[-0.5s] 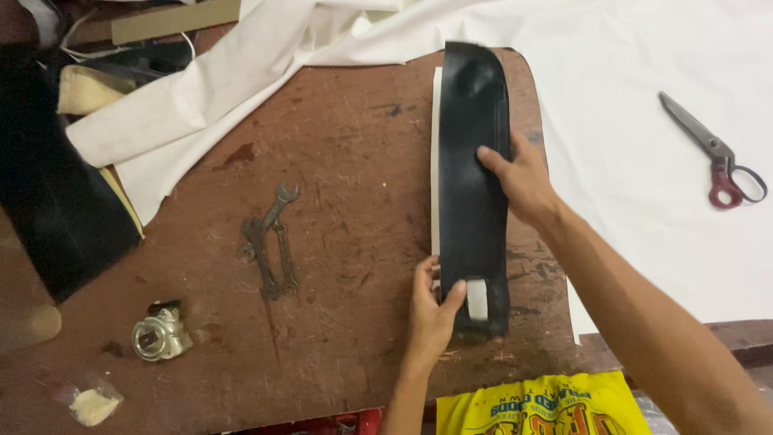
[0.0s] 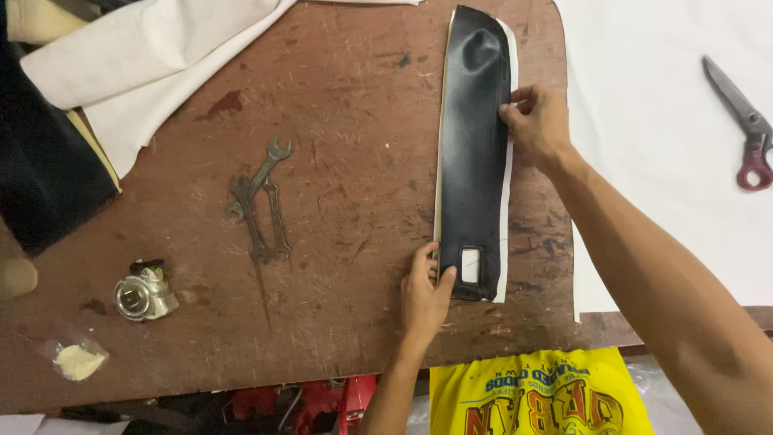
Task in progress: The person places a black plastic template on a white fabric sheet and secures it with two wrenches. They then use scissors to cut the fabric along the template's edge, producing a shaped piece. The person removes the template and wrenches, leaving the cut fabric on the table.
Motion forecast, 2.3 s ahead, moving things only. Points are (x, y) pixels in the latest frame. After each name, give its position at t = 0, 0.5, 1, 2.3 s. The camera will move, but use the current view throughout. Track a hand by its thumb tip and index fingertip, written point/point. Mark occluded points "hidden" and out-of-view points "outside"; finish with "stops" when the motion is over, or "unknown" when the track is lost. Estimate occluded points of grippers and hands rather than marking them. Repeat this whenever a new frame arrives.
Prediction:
black template with rectangular hole: (475, 153) (476, 165) (478, 171) (481, 170)
right hand: (505, 109)/(510, 103) (512, 104)/(526, 91) (515, 102)/(520, 112) (517, 105)/(527, 93)

